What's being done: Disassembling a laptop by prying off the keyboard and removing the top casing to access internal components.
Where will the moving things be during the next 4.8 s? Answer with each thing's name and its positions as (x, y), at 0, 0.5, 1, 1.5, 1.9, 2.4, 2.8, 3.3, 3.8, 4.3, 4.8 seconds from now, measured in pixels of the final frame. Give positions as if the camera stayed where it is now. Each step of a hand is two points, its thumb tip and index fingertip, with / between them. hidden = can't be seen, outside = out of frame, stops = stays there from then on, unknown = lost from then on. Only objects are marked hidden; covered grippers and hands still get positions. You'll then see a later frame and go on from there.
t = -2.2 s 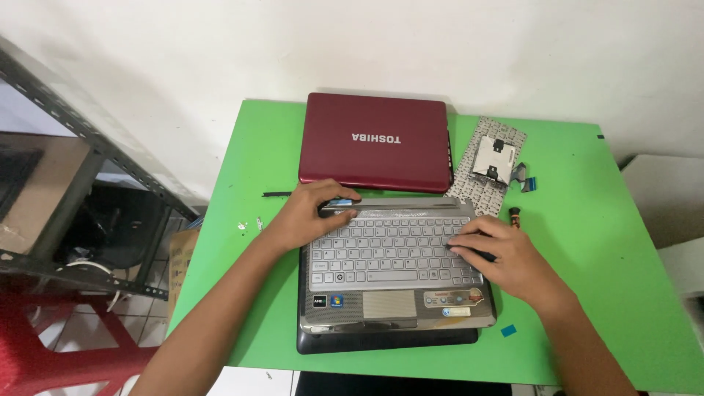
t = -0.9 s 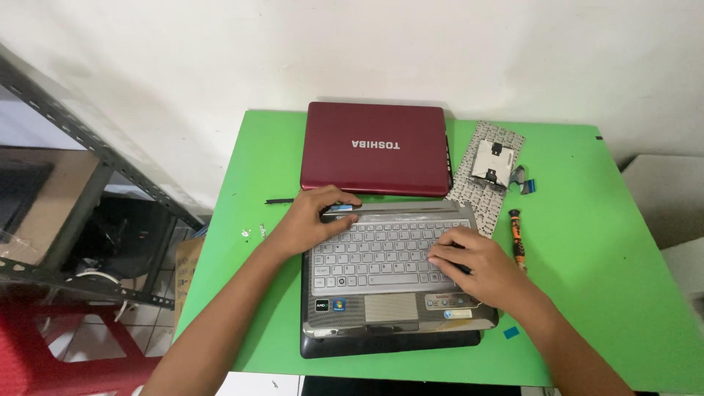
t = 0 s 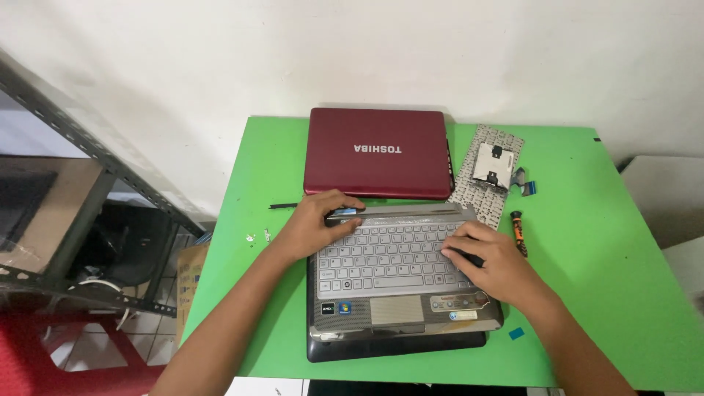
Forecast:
small black hand tool: (469, 257) (439, 259) (458, 266) (436, 256) (435, 259) (435, 263) (418, 263) (424, 263) (422, 257) (418, 265) (419, 265)
right hand: (448, 251)/(442, 247) (420, 252)/(414, 250) (437, 263)/(430, 261) (416, 252)/(413, 247) (416, 252)/(410, 248) (417, 256)/(412, 252) (400, 257)/(392, 255) (407, 260)/(399, 255) (411, 261)/(407, 246) (402, 260)/(400, 255) (402, 261)/(404, 259)

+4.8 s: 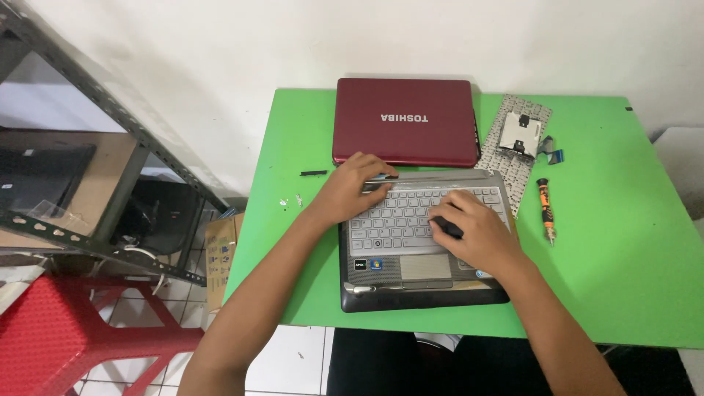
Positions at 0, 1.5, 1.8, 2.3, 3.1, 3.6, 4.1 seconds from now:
small black hand tool: (448, 227) (441, 221) (437, 224) (446, 233) (423, 234) (422, 223) (432, 223)
right hand: (431, 223)/(433, 221) (427, 214)/(423, 211) (420, 220)/(416, 216) (429, 228)/(429, 228) (408, 232)/(404, 230) (408, 218)/(404, 215) (419, 219)/(417, 215)

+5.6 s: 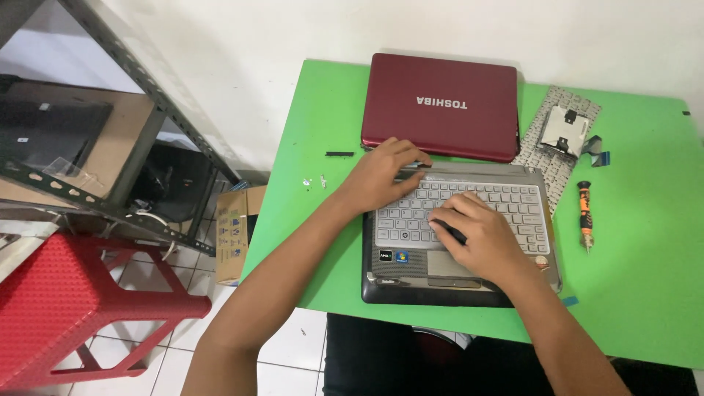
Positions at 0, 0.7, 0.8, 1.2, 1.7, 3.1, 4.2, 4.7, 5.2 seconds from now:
small black hand tool: (452, 231) (451, 216) (443, 213) (431, 220) (435, 228) (451, 222) (419, 219) (422, 230) (440, 222)
left hand: (424, 176)/(429, 163) (423, 176)/(430, 163) (424, 176)/(430, 163) (423, 175)/(430, 164) (423, 177)/(430, 164) (406, 163)/(415, 159) (419, 175)/(420, 163) stops
right hand: (435, 223)/(429, 219) (436, 208)/(435, 205) (429, 207)/(428, 203) (417, 213)/(412, 208) (418, 222)/(412, 219) (430, 219)/(425, 213) (404, 213)/(403, 216) (404, 223)/(400, 221) (423, 216)/(418, 213)

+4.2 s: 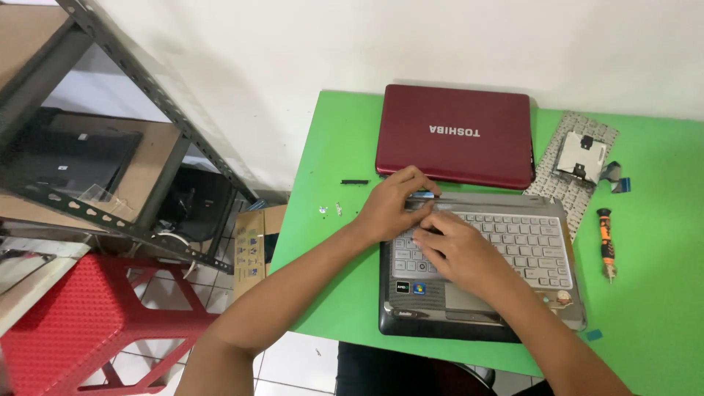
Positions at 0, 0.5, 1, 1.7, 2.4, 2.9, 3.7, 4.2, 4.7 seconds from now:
small black hand tool: (435, 249) (437, 261) (456, 252) (456, 249) (424, 244) (407, 237) (421, 250) (416, 245) (411, 266)
left hand: (434, 205)/(435, 193) (435, 205)/(434, 192) (434, 206)/(435, 194) (416, 210)/(427, 198) (415, 208)/(417, 192) stops
right hand: (420, 243)/(419, 246) (420, 254)/(416, 251) (438, 246)/(434, 242) (441, 251)/(434, 241) (408, 243)/(406, 238) (400, 236)/(398, 237) (409, 244)/(408, 242) (400, 239)/(398, 236) (397, 262)/(394, 259)

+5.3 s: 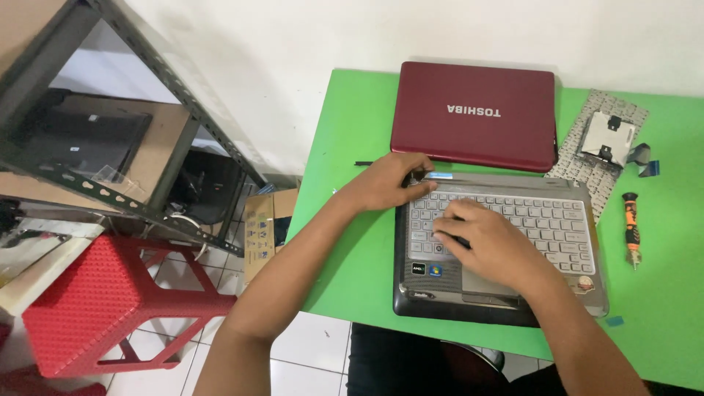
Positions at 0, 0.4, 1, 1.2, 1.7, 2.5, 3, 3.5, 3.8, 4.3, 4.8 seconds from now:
small black hand tool: (458, 240) (444, 238) (453, 239) (460, 240) (450, 247) (465, 236) (481, 246) (478, 232) (474, 238) (490, 236) (504, 238)
right hand: (440, 238)/(436, 234) (425, 233)/(423, 229) (435, 233)/(430, 228) (446, 236)/(442, 232) (432, 243)/(425, 241) (446, 229)/(442, 227) (465, 245)/(456, 244) (463, 231)/(456, 224) (454, 238)/(448, 231) (473, 234)/(465, 230) (489, 238)/(478, 234)

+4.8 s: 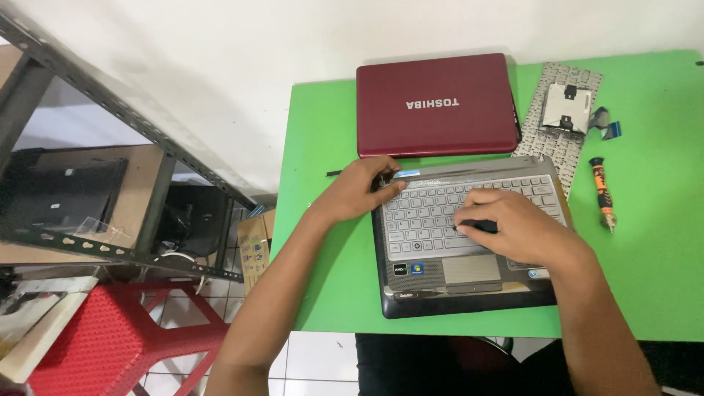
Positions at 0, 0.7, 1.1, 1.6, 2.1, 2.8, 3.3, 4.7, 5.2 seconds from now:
small black hand tool: (479, 225) (472, 233) (484, 229) (476, 220) (469, 227) (500, 237) (496, 226) (513, 229) (499, 234)
right hand: (463, 228)/(453, 226) (460, 237)/(452, 233) (471, 233)/(464, 230) (458, 220)/(468, 225) (454, 230)/(448, 224) (477, 235)/(471, 228) (478, 226)/(475, 218) (492, 221)/(486, 212) (482, 225)/(476, 219)

